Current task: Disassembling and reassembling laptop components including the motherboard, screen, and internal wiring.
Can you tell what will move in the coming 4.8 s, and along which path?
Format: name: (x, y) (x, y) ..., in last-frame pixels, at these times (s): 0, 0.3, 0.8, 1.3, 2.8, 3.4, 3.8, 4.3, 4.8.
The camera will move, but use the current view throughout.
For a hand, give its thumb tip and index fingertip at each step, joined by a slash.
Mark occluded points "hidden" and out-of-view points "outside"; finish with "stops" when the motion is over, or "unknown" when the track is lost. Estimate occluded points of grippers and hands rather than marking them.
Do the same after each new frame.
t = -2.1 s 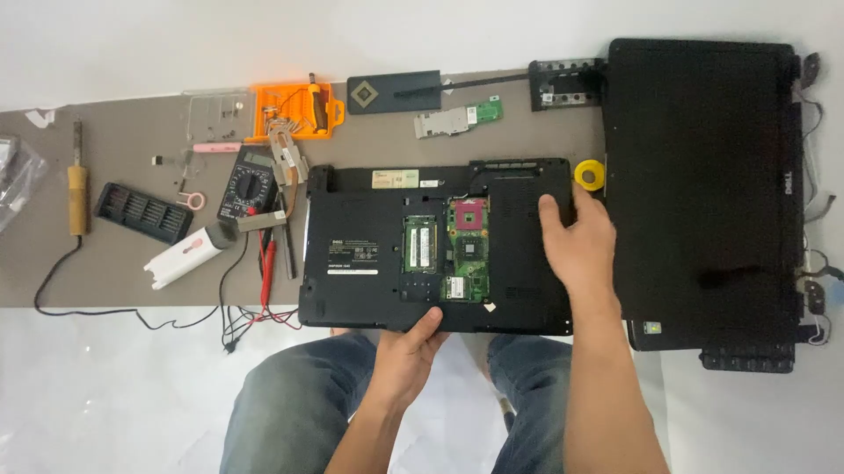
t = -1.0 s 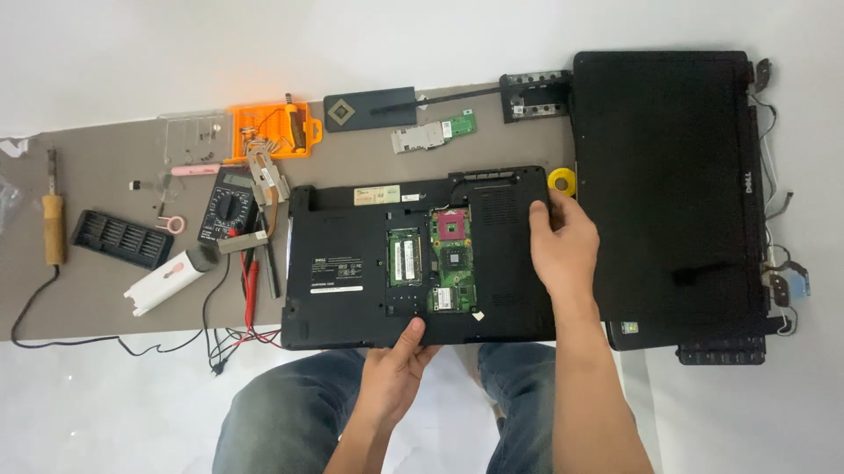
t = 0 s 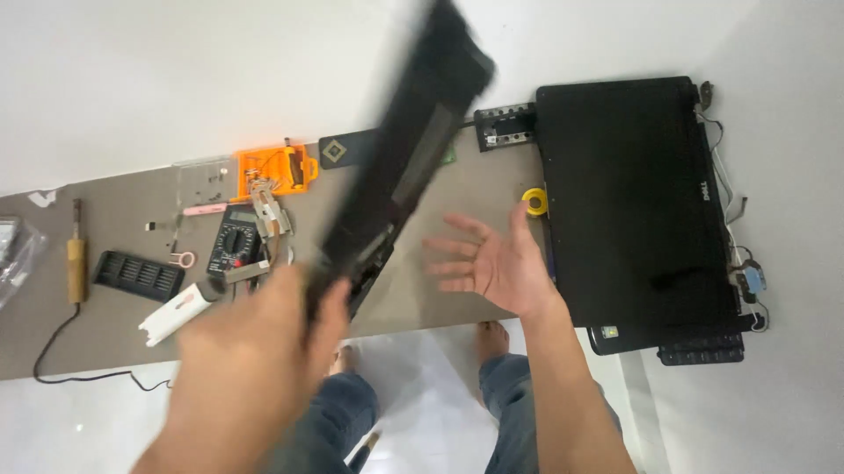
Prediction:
black laptop base with green motherboard: (396, 171) (429, 279) (418, 268) (407, 262) (411, 259) (398, 259) stops
small green card reader board with metal cover: (450, 155) (450, 155) (450, 155) (450, 155) (438, 151) (440, 272) (467, 281) (475, 273) (490, 308)
left hand: (326, 288)/(301, 284) (391, 339)/(393, 297) (398, 331)/(405, 298) (401, 317)/(404, 292) (410, 162)/(415, 156) (438, 299)/(444, 287) (440, 291)/(452, 279) (445, 292)/(439, 283) (468, 333)/(480, 308)
right hand: (527, 201)/(445, 219) (543, 209)/(468, 230) (582, 192)/(560, 186) (539, 198)/(526, 217) (512, 212)/(527, 200) (513, 221)/(501, 213) (489, 255)/(484, 245) (518, 254)/(514, 275) (536, 302)/(543, 308)

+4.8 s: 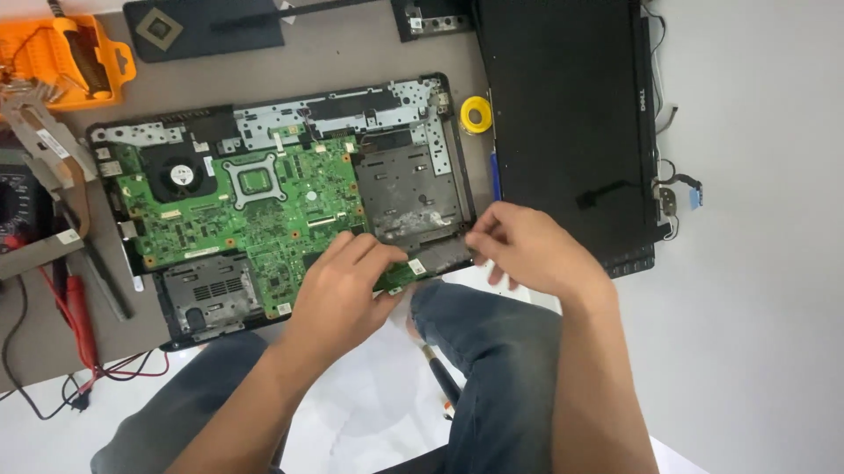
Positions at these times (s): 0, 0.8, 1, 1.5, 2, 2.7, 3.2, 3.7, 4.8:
small green card reader board with metal cover: (425, 262) (423, 253) (418, 253) (421, 257) (421, 258) (418, 258) (417, 259) (401, 262) (401, 262)
left hand: (392, 290)/(405, 258) (397, 295)/(395, 253) (385, 287)/(392, 249) (392, 291)/(394, 251) (400, 294)/(398, 254) (383, 288)/(380, 254) (390, 289)/(377, 262) (390, 279)/(363, 262) (157, 237)/(153, 240)
right hand: (474, 241)/(477, 244) (473, 232)/(474, 222) (470, 242)/(474, 229) (466, 249)/(478, 231) (467, 250)/(475, 230) (469, 249)/(473, 230) (471, 248)/(474, 229) (456, 244)/(476, 229) (404, 221)/(408, 194)

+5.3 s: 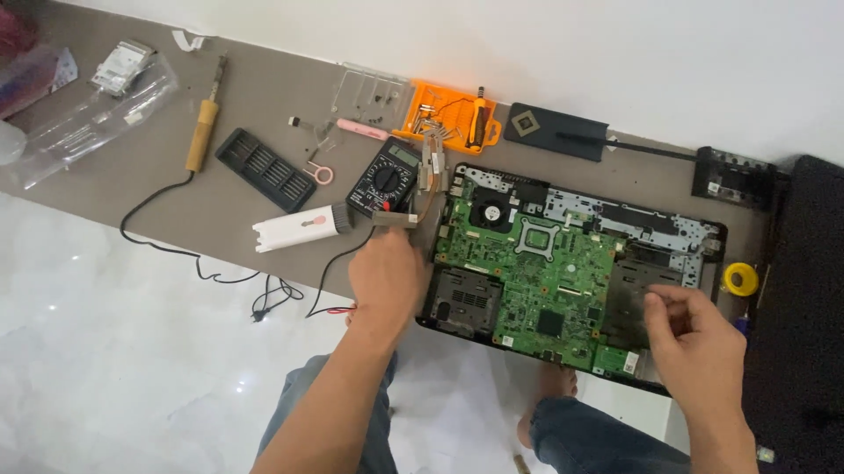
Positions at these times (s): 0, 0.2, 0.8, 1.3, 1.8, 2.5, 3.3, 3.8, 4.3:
slim gray precision screwdriver: hidden hidden hidden (336, 93) (320, 96) (401, 160) (587, 295) (574, 293) (587, 299)
left hand: (411, 253)/(398, 253) (401, 254)/(397, 257) (345, 119)/(336, 125) (326, 96)/(324, 99) (318, 97)/(315, 95) (401, 167)/(399, 156) (604, 304)/(617, 299) (586, 302)/(590, 294) (597, 305)/(601, 300)
right hand: (653, 306)/(655, 296) (657, 305)/(657, 298) (659, 302)/(659, 294) (659, 301)/(658, 294) (659, 301)/(660, 295) (628, 288)/(619, 282) (644, 291)/(627, 288) (655, 287)/(634, 289) (681, 291)/(653, 283)

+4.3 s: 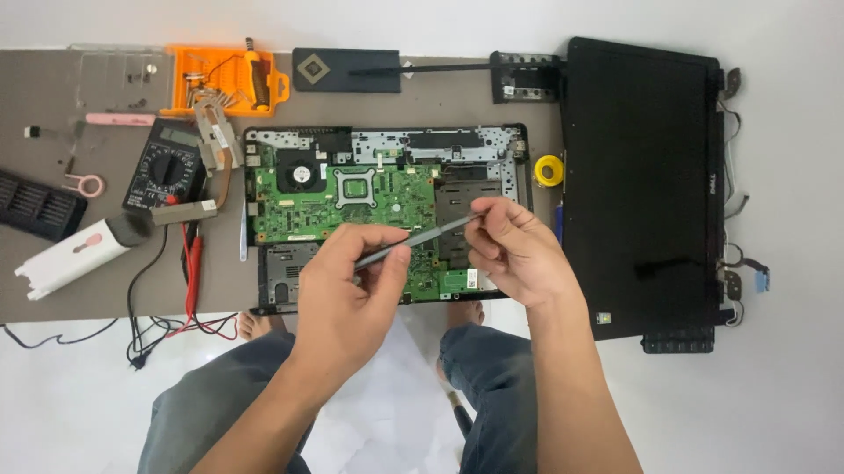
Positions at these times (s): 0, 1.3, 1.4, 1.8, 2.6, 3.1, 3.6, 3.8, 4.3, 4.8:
slim gray precision screwdriver: (413, 241) (410, 240) (410, 242) (403, 240) (392, 245) (434, 260) (515, 267) (523, 267) (540, 267) (554, 268)
left hand: (400, 250)/(405, 242) (394, 251)/(394, 248) (393, 253)/(400, 258) (386, 249)/(392, 252) (383, 251)/(383, 251) (430, 268)/(425, 255) (515, 278)/(515, 262) (521, 277)/(523, 263) (531, 272)/(533, 262) (550, 272)/(539, 261)
right hand: (494, 204)/(471, 204) (479, 202)/(456, 208) (474, 203)/(453, 209) (481, 199)/(454, 209) (465, 216)/(443, 221) (554, 259)/(554, 285) (554, 285)/(565, 306) (554, 287)/(557, 295) (552, 285)/(561, 308) (572, 260)/(579, 291)

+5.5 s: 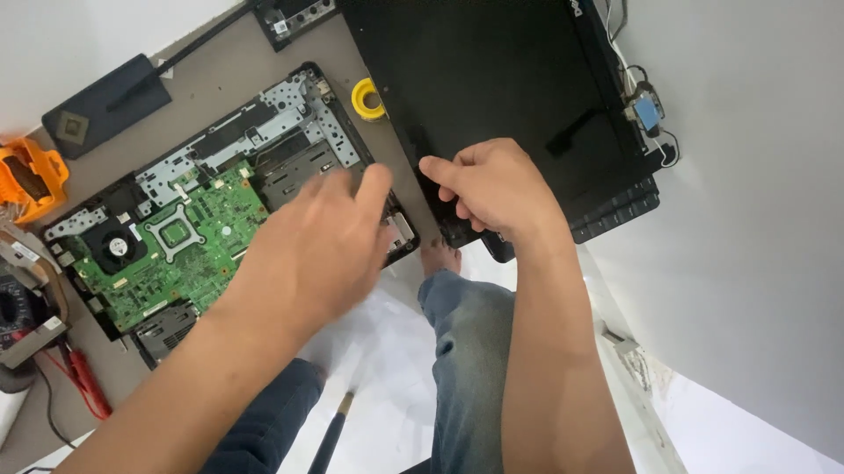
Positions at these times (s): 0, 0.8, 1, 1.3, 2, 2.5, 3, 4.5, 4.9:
slim gray precision screwdriver: hidden hidden hidden hidden hidden outside hidden (181, 277) (180, 282)
left hand: (378, 222)/(368, 199) (354, 230)/(371, 218) (390, 237)/(363, 225) (394, 248)/(381, 243) (294, 267)/(298, 263) outside outside (153, 311)/(138, 288) (154, 312)/(145, 294)
right hand: (430, 163)/(449, 199) (424, 159)/(446, 196) (421, 160)/(443, 196) (424, 160)/(442, 195) (427, 143)/(445, 186) (452, 131)/(471, 171) (429, 135)/(448, 181) (270, 216)/(253, 208) (281, 201)/(258, 198)

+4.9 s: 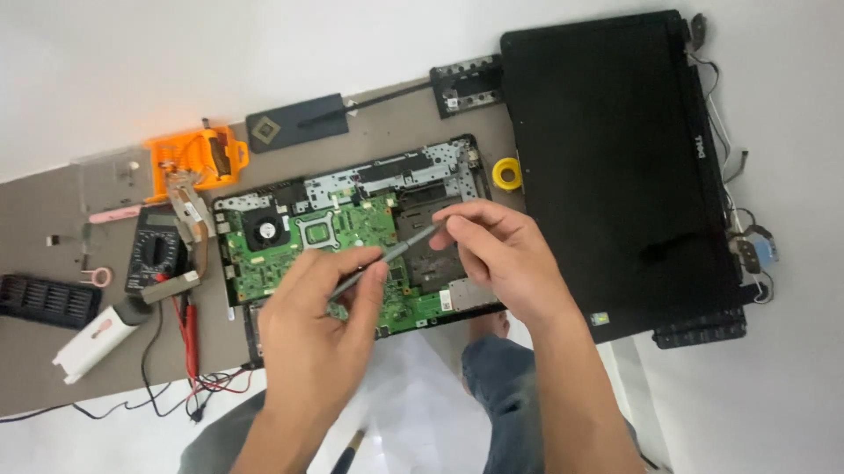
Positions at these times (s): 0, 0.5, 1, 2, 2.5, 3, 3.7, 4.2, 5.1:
slim gray precision screwdriver: (384, 259) (389, 260) (421, 294) (494, 279) hidden hidden hidden (485, 298) (494, 297)
left hand: (377, 273)/(376, 259) (380, 278)/(381, 265) (417, 310)/(414, 293) (487, 312)/(496, 303) (496, 304)/(520, 289) (529, 304)/(524, 242) (495, 294)/(504, 276) (505, 308)/(466, 284) (478, 308)/(475, 297)
right hand: (457, 224)/(439, 217) (460, 224)/(441, 214) (547, 195)/(532, 189) (579, 194)/(562, 188) (580, 195)/(563, 188) (580, 195)/(561, 187) (581, 196)/(563, 187) (623, 191)/(605, 183) (630, 193)/(612, 186)

